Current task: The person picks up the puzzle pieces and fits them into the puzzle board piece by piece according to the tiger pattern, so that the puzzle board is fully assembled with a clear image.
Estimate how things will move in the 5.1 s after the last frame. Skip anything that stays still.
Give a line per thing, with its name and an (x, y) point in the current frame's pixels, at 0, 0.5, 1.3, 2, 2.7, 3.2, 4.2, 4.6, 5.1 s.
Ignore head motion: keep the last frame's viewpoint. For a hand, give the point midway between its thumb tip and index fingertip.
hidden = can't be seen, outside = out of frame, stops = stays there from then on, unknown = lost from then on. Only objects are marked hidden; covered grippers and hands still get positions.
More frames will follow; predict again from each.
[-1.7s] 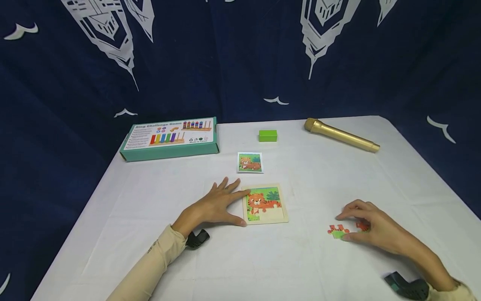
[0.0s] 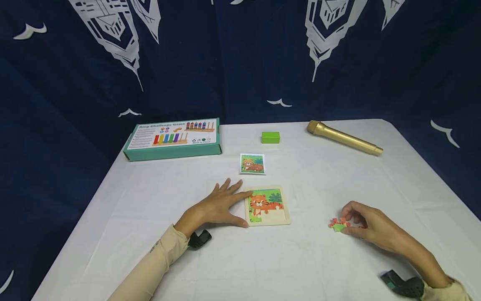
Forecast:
orange and green middle-edge puzzle piece: (339, 224) (335, 216) (301, 207) (274, 211) (267, 215) stops
right hand: (348, 224) (345, 216) (311, 207) (286, 210) (276, 213) (277, 214) (278, 216) (278, 215) (295, 212)

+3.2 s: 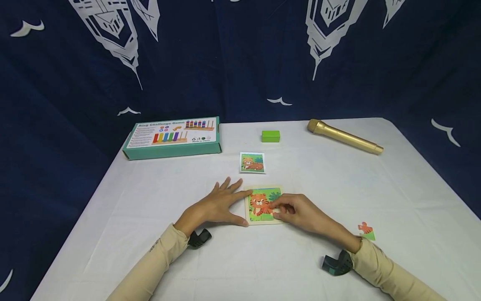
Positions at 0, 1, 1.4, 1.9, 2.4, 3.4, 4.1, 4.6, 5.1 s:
right hand: (277, 213) (279, 215) (278, 214) (295, 212) (344, 214) (373, 233) (374, 235) (371, 231) (375, 228)

